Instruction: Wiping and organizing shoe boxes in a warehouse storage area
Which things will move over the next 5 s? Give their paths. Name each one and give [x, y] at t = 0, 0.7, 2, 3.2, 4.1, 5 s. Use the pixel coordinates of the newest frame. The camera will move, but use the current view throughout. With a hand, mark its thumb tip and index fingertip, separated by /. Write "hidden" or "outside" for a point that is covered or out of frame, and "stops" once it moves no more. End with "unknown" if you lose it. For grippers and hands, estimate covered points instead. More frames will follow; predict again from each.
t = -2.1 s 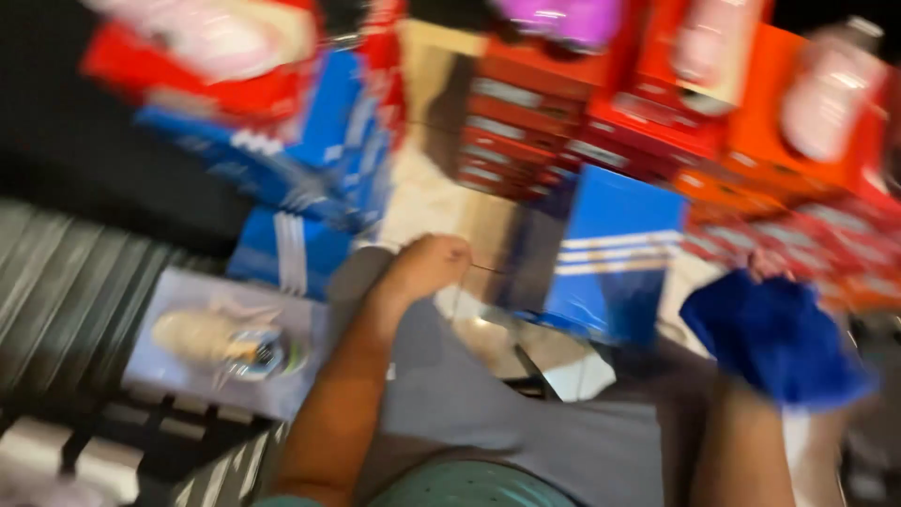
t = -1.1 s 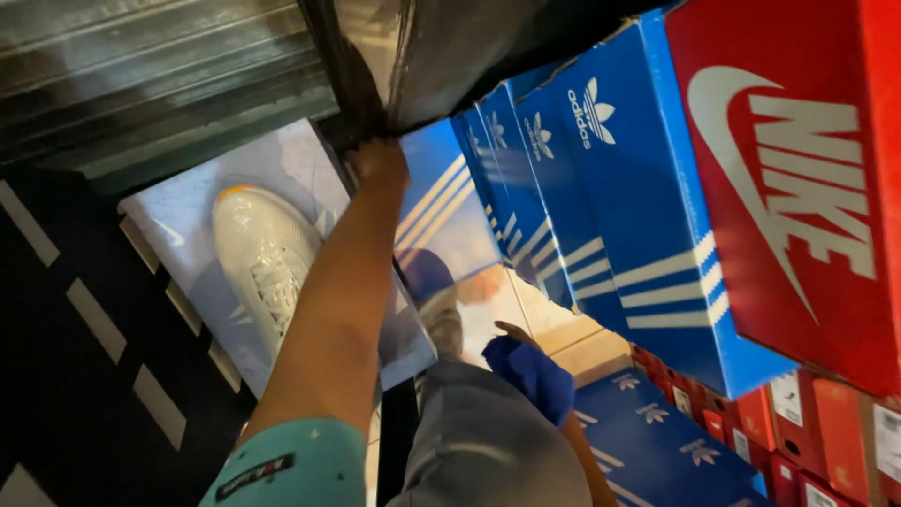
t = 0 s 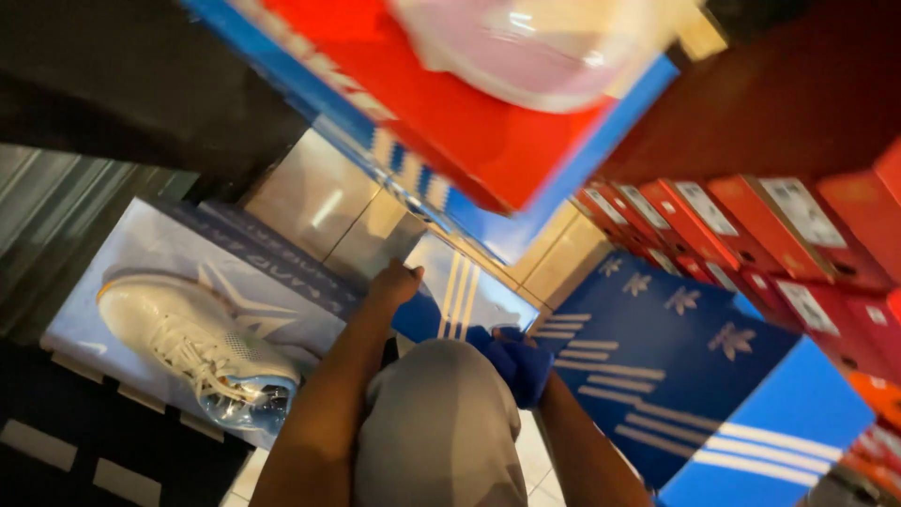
blue cloth: [515, 363] [548, 404] outside outside outside outside
blue Adidas shoe box: [462, 296] [490, 310] outside outside outside outside
left hand: [420, 264]/[397, 271] [408, 258]/[388, 261] outside outside outside outside
right hand: [472, 343]/[478, 333] [532, 347]/[546, 339] [456, 475]/[481, 458] outside outside outside

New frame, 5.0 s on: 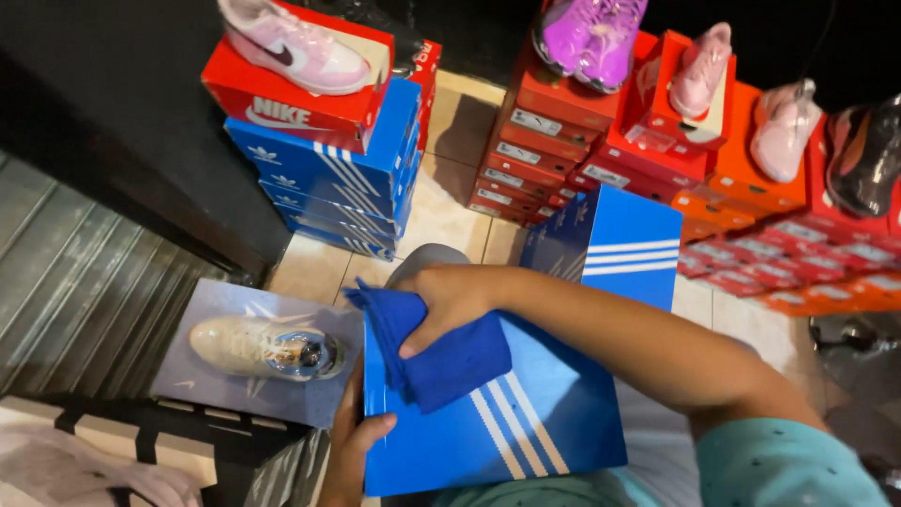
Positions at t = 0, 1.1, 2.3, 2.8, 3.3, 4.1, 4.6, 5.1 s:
blue cloth: [439, 352] [437, 353] [526, 379] [560, 301] [616, 388] [558, 334] [529, 276] [515, 335]
blue Adidas shoe box: [493, 394] [489, 378] [451, 376] [464, 376] [465, 388] [466, 323] [436, 292] [444, 277]
left hand: [386, 422]/[372, 351] [380, 415]/[368, 352] [375, 437]/[353, 377] [382, 444]/[355, 388] [383, 450]/[373, 403] [430, 409]/[355, 365] [420, 400]/[354, 360] [350, 407]/[324, 366]
right hand: [416, 353]/[409, 317] [417, 391]/[387, 314] [505, 439]/[491, 362] [556, 268]/[538, 268] [594, 336]/[581, 327] [577, 337]/[548, 330] [529, 266]/[533, 243] [510, 323]/[497, 273]

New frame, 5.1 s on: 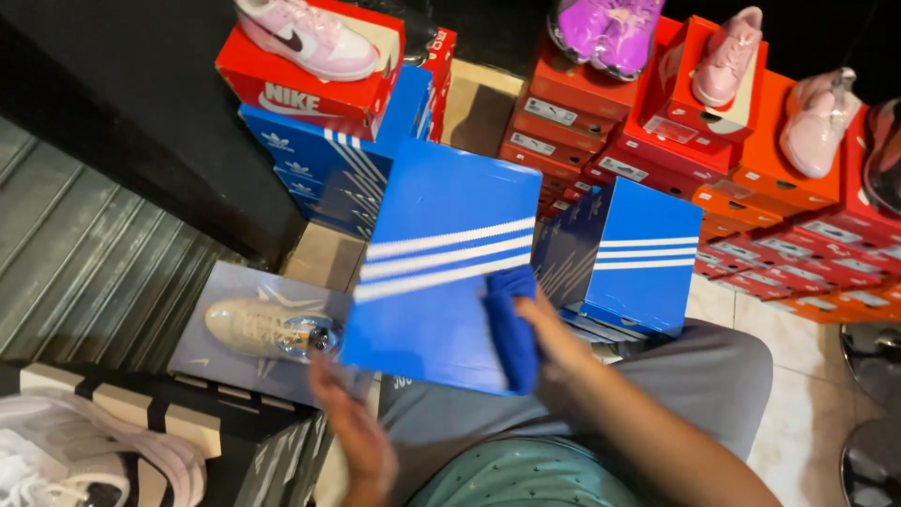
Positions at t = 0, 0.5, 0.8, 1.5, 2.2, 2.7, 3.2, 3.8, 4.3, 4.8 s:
blue cloth: [512, 327] [552, 360] [557, 352] [527, 312] [557, 310] [559, 353] [560, 378] [323, 230] [294, 202] [267, 257]
blue Adidas shoe box: [443, 265] [429, 319] [447, 309] [412, 311] [419, 319] [468, 344] [473, 340] [385, 341] [350, 327] [360, 312]
left hand: [343, 389]/[322, 348] [383, 357]/[347, 304] [434, 378]/[354, 326] [443, 313]/[424, 256] [396, 284]/[372, 237] [416, 308]/[377, 288] [405, 494]/[421, 383] [216, 377]/[215, 334] [187, 365]/[212, 322] [189, 356]/[224, 315]
right hand: [507, 313]/[499, 264] [546, 339]/[525, 319] [570, 331]/[567, 308] [523, 298]/[514, 286] [542, 295]/[527, 278] [571, 345]/[560, 323] [567, 351]/[557, 320] [292, 310]/[280, 198] [260, 259]/[229, 187] [267, 319]/[213, 255]

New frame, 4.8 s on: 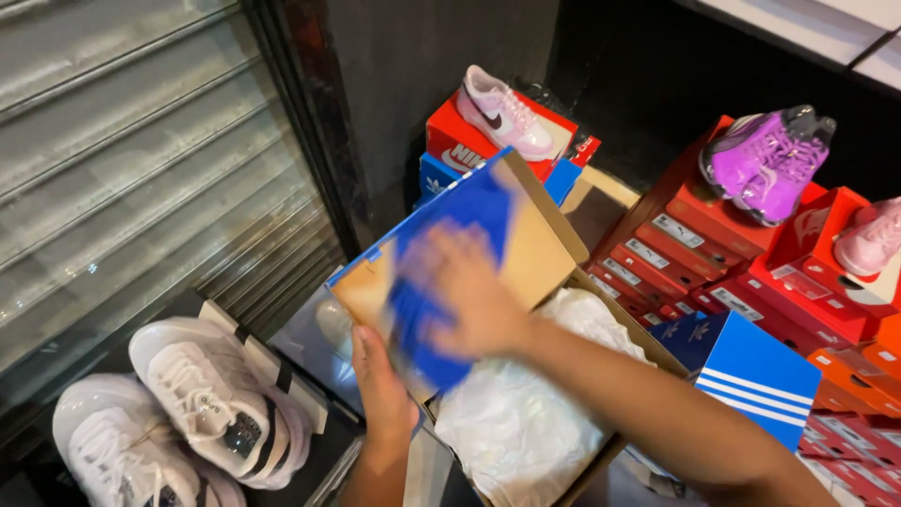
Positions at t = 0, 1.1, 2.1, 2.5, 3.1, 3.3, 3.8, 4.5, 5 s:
blue cloth: [450, 275] outside [684, 423] [691, 482] [675, 410] [586, 471] [690, 460] [589, 340] [527, 299]
blue Adidas shoe box: [500, 345] [563, 373] [542, 378] [555, 379] [542, 345] [538, 333] [562, 358] [416, 246] [441, 254]
left hand: [363, 332]/[388, 309] [460, 444]/[462, 378] [485, 434]/[418, 363] [469, 355]/[447, 322] [476, 378]/[411, 337] [480, 426]/[420, 368] [475, 380]/[442, 319] [411, 260]/[366, 271] [434, 255]/[393, 266]
right hand: [431, 324]/[414, 259] outside/[832, 506] [707, 357]/[655, 346] [675, 414]/[654, 400] [711, 347]/[661, 341] [635, 409]/[600, 369] [623, 398]/[615, 339] [566, 290]/[559, 281] [507, 263]/[501, 278]

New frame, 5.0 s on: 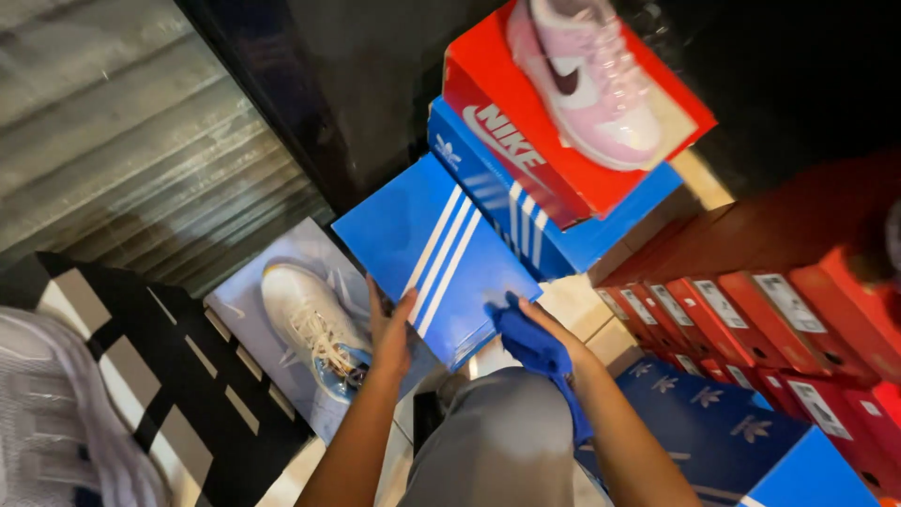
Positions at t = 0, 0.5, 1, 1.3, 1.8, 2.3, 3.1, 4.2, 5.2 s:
blue cloth: [538, 352] [499, 347] [487, 346] [481, 349] [478, 342] [664, 409] outside outside outside
blue Adidas shoe box: [436, 256] [432, 253] [423, 252] [422, 263] [402, 251] stops
blue Adidas shoe box: [802, 476] [802, 476] [802, 476] [802, 476] [802, 476] [802, 476] [691, 451] [691, 446] [578, 399]
left hand: [419, 272]/[365, 262] [420, 288]/[377, 279] [460, 313]/[440, 285] [470, 341]/[454, 323] [473, 345]/[463, 322] [612, 427]/[648, 381] [696, 456]/[708, 411] outside/[676, 473] outside/[464, 404]
right hand: [525, 294]/[511, 309] [499, 298]/[496, 319] [474, 327]/[472, 323] [470, 317]/[464, 314] [486, 310]/[481, 312] [701, 386]/[711, 363] outside outside outside

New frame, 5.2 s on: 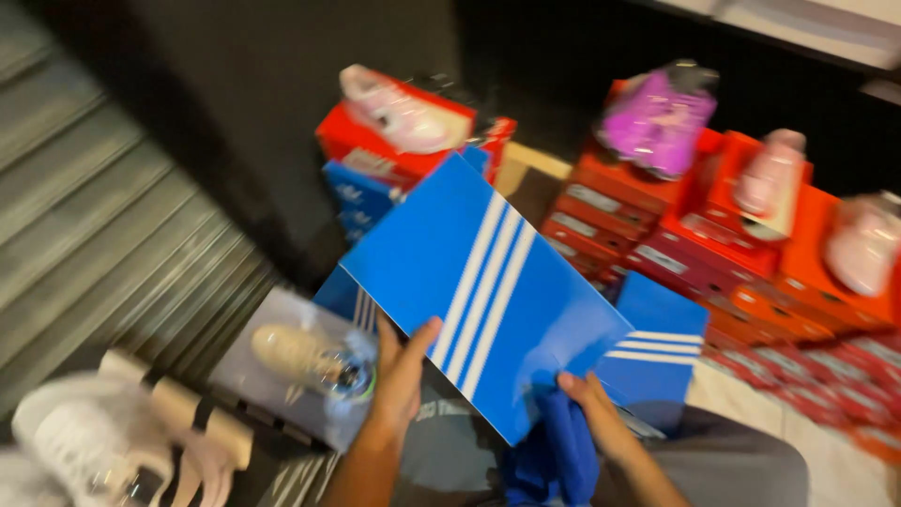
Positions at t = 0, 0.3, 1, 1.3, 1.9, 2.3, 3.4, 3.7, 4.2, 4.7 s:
blue cloth: [555, 451] [466, 334] [422, 315] [419, 325] [413, 324] [415, 322] [668, 380] [652, 354] [665, 429] [656, 398]
blue Adidas shoe box: [486, 293] [353, 251] [345, 258] [347, 260] [351, 257] [358, 273] [375, 278] stops
blue Adidas shoe box: [650, 345] [650, 345] [650, 345] [650, 345] [650, 345] [650, 345] [635, 351] [601, 345] [606, 346] [576, 332]
left hand: [437, 328]/[395, 288] [328, 274]/[282, 290] [354, 285]/[320, 306] [351, 288]/[320, 302] [353, 293]/[324, 296] [420, 322]/[389, 318] [605, 306]/[580, 302] [593, 339]/[564, 348] [586, 284]/[568, 274] [546, 291]/[525, 293]
right hand: [568, 378]/[559, 367] [442, 265]/[454, 282] [397, 284]/[409, 286] [398, 288]/[415, 302] [394, 282]/[411, 296] [396, 294]/[409, 305] [657, 348]/[690, 338] [652, 334]/[662, 317] [670, 369]/[659, 396] [665, 354]/[652, 368]

